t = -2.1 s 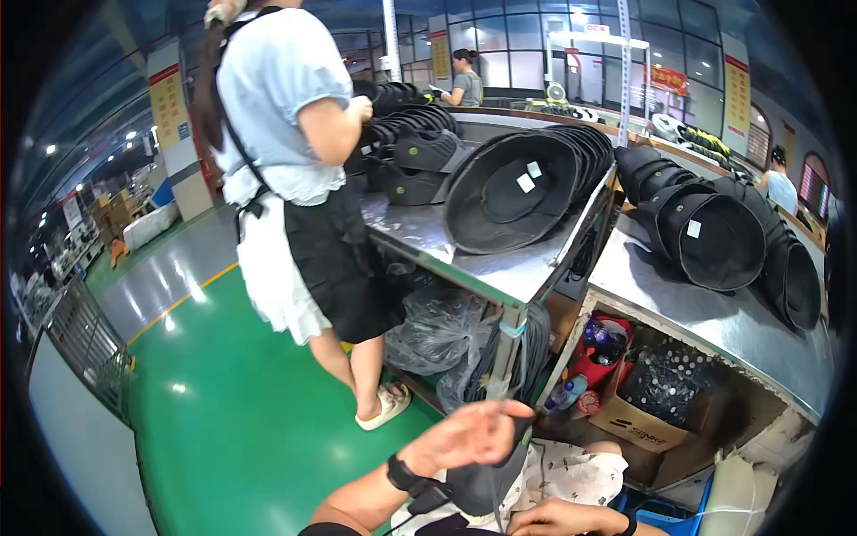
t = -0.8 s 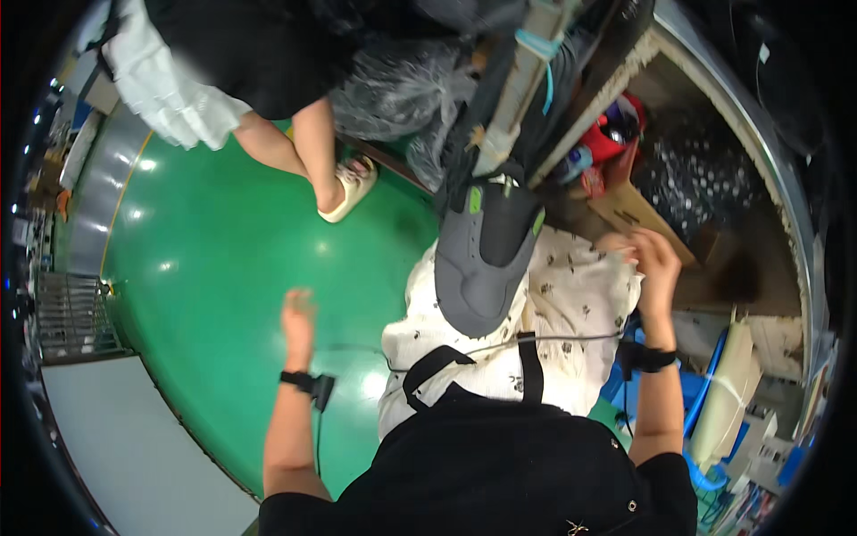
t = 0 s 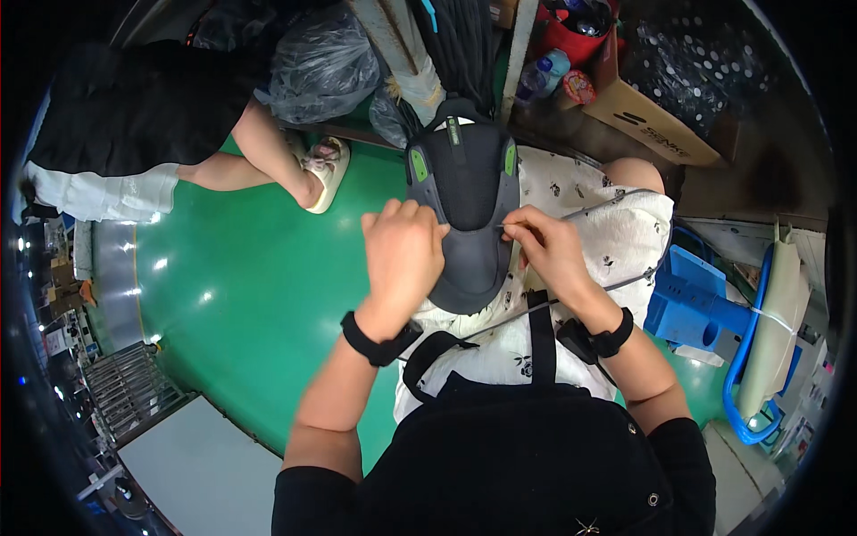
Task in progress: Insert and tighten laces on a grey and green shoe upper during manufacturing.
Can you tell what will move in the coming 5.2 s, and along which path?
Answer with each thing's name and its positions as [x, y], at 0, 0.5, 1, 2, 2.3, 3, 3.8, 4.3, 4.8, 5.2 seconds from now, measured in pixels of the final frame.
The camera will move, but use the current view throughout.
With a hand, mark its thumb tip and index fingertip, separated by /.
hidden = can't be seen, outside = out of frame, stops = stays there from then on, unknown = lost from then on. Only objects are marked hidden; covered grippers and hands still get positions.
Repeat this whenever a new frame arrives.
grey and green shoe upper: [467, 214] [468, 208] [446, 224] [450, 202] [436, 210] [470, 206] [454, 203] stops
grey shoelace: [556, 300] [616, 285] [502, 285] [530, 265] [525, 287] [526, 287] [493, 309] [501, 300] [493, 307] [489, 310]
left hand: [443, 228]/[427, 233] [442, 227]/[424, 229] [403, 233]/[421, 209] [432, 220]/[429, 212] [414, 228]/[413, 227] [444, 225]/[448, 209] [425, 218]/[420, 209] [419, 223]/[420, 217] [419, 209]/[404, 210] [421, 188]/[425, 195]
right hand: [512, 228]/[505, 227] [506, 225]/[510, 225] [458, 213]/[454, 198] [483, 228]/[482, 200] [466, 228]/[471, 212] [506, 213]/[506, 203] [463, 214]/[460, 208] [453, 215]/[447, 217] [447, 217]/[443, 223] [454, 208]/[447, 212]

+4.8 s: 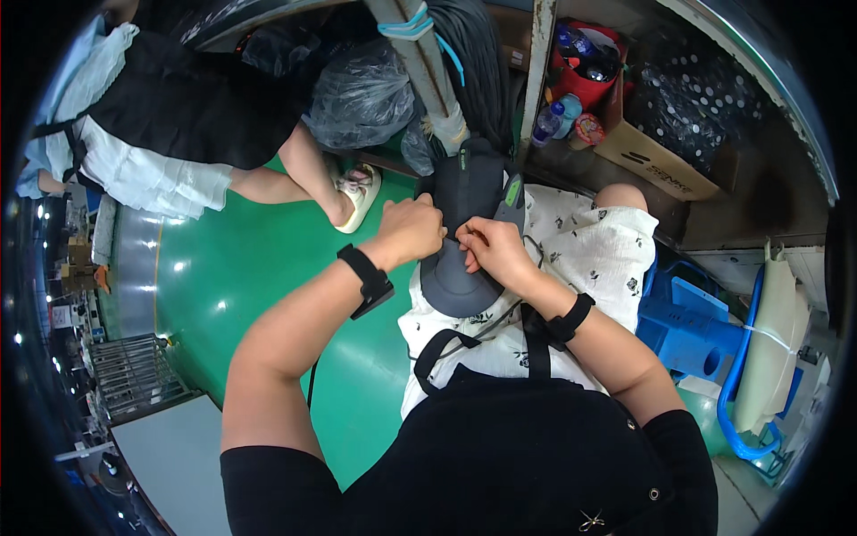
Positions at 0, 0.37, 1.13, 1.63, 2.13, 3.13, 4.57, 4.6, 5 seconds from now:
grey shoelace: [498, 320] [495, 321] [479, 314] [479, 264] [478, 235] [460, 250] [467, 243] stops
left hand: [439, 230]/[426, 231] [442, 212]/[445, 218] [450, 280]/[454, 261] [483, 328]/[491, 287] [263, 229]/[267, 215] [162, 325]/[162, 319] [427, 238]/[425, 240] [428, 237]/[424, 239] [437, 230]/[432, 242]
right hand: [462, 238]/[459, 243] [469, 230]/[463, 234] [496, 223]/[486, 236] unknown

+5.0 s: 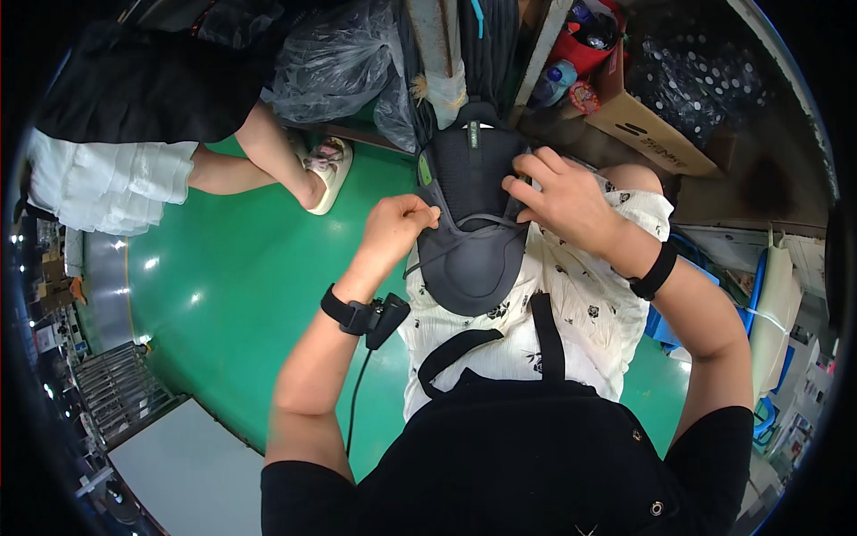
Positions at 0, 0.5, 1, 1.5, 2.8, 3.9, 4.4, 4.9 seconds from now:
grey and green shoe upper: [471, 214] [474, 213] [469, 214] [480, 233] [477, 212] [477, 209] [472, 204] [487, 213]
grey shoelace: [471, 228] [476, 226] [471, 224] [474, 234] [479, 220] [478, 219] [469, 217] [488, 221]
left hand: [434, 212]/[427, 225] [440, 216]/[453, 189] [436, 212]/[427, 209] [460, 164]/[463, 171] [427, 208]/[421, 207] [432, 200]/[440, 178] [453, 174]/[451, 171] [481, 187]/[473, 168]
right hand: [529, 216]/[521, 185] [516, 227]/[519, 209] [499, 206]/[505, 205] [466, 210]/[463, 224] [527, 201]/[528, 211] [525, 210]/[525, 190] [490, 206]/[495, 209] [478, 283]/[484, 285]

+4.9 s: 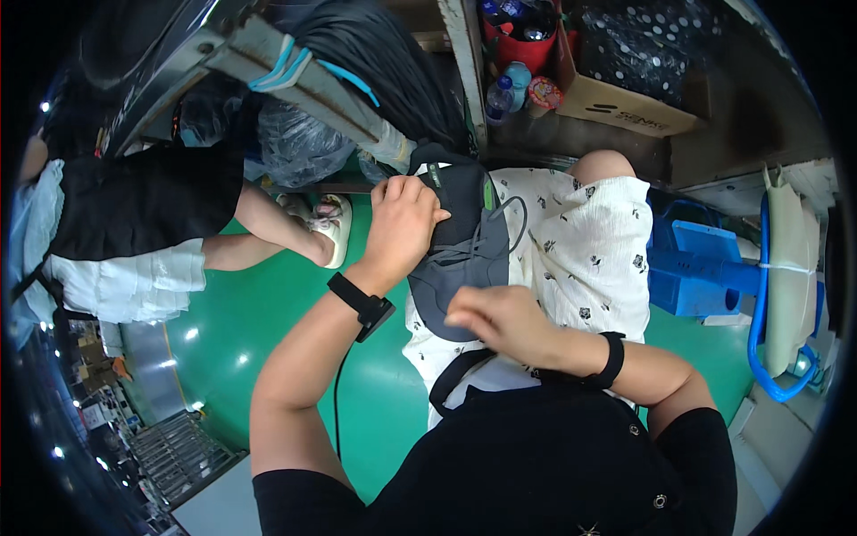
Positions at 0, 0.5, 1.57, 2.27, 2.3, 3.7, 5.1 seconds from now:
grey and green shoe upper: [458, 248] [461, 245] [448, 247] [448, 246] [448, 246] [451, 250] [440, 235]
grey shoelace: [462, 255] [462, 252] [452, 254] [447, 243] [450, 242] [459, 247] [422, 278]
left hand: [447, 224]/[435, 210] [425, 227]/[428, 217] [423, 232]/[418, 221] [309, 257]/[310, 259] [289, 267]/[290, 271] [415, 296]/[425, 272] [181, 338]/[182, 317]
right hand: [453, 318]/[461, 317] [494, 248]/[489, 248] [454, 214]/[459, 202] [634, 136]/[624, 120] [666, 132]/[658, 114] [500, 231]/[503, 224] [471, 212]/[478, 208]

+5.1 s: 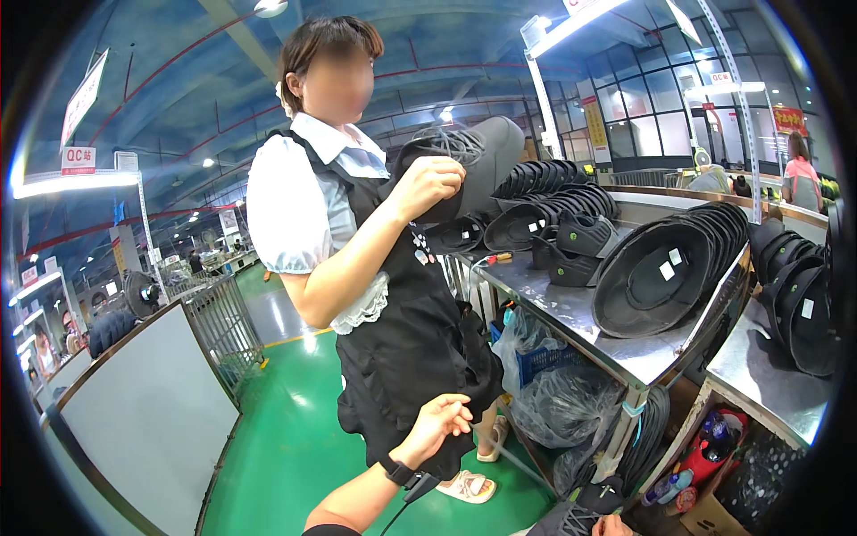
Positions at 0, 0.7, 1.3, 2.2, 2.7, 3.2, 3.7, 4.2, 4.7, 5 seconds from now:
grey shoelace: [569, 516] [529, 473] [522, 474] [574, 524] [576, 523] [576, 519] [575, 523] [571, 527] outside [579, 522]
left hand: [457, 404]/[467, 400] [428, 379]/[435, 375] [409, 387]/[413, 383] [539, 505]/[544, 499] [567, 511]/[576, 504] [537, 477]/[541, 485] [543, 505]/[559, 496] [542, 531]/[548, 526] [536, 522]/[558, 515] [561, 507]/[566, 502]
right hand: [598, 521]/[602, 522] [591, 520]/[596, 518] [593, 531]/[595, 526] [603, 525]/outside [593, 522]/[593, 535] [593, 528]/[593, 534] [631, 534]/[635, 529] [720, 534]/[718, 529] unknown

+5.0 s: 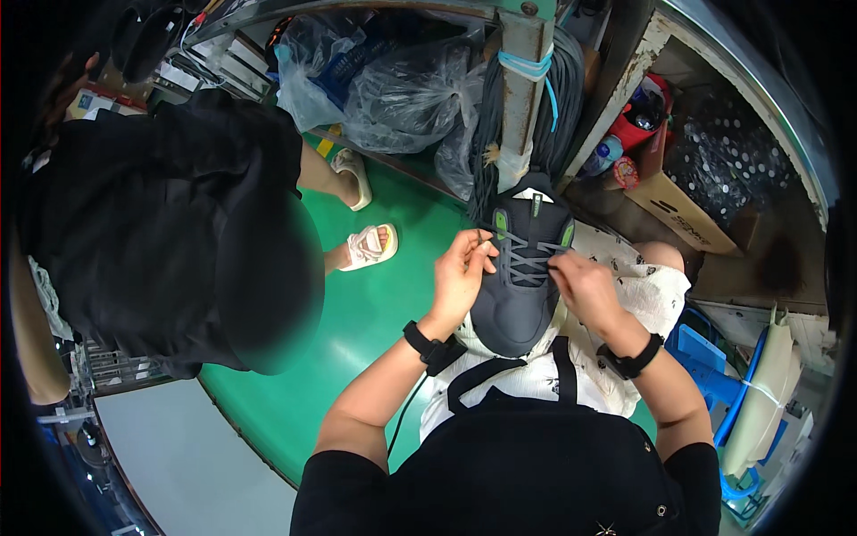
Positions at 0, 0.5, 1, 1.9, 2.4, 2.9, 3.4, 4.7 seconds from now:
grey shoelace: [524, 259] [527, 261] [529, 264] [526, 263] [528, 263] [525, 264] [528, 267] [567, 263]
left hand: [486, 248]/[488, 237] [473, 245]/[482, 236] [505, 247]/[505, 242] [490, 240]/[486, 241] [499, 231]/[518, 214] [487, 238]/[497, 232] [494, 239]/[504, 232] [552, 258]/[556, 247]
right hand: [555, 275]/[556, 269] [578, 236]/[571, 230] [572, 246]/[568, 245] [573, 243]/[570, 231] [569, 250]/[565, 236] [571, 253]/[560, 236] [576, 249]/[562, 244] [579, 251]/[579, 251]

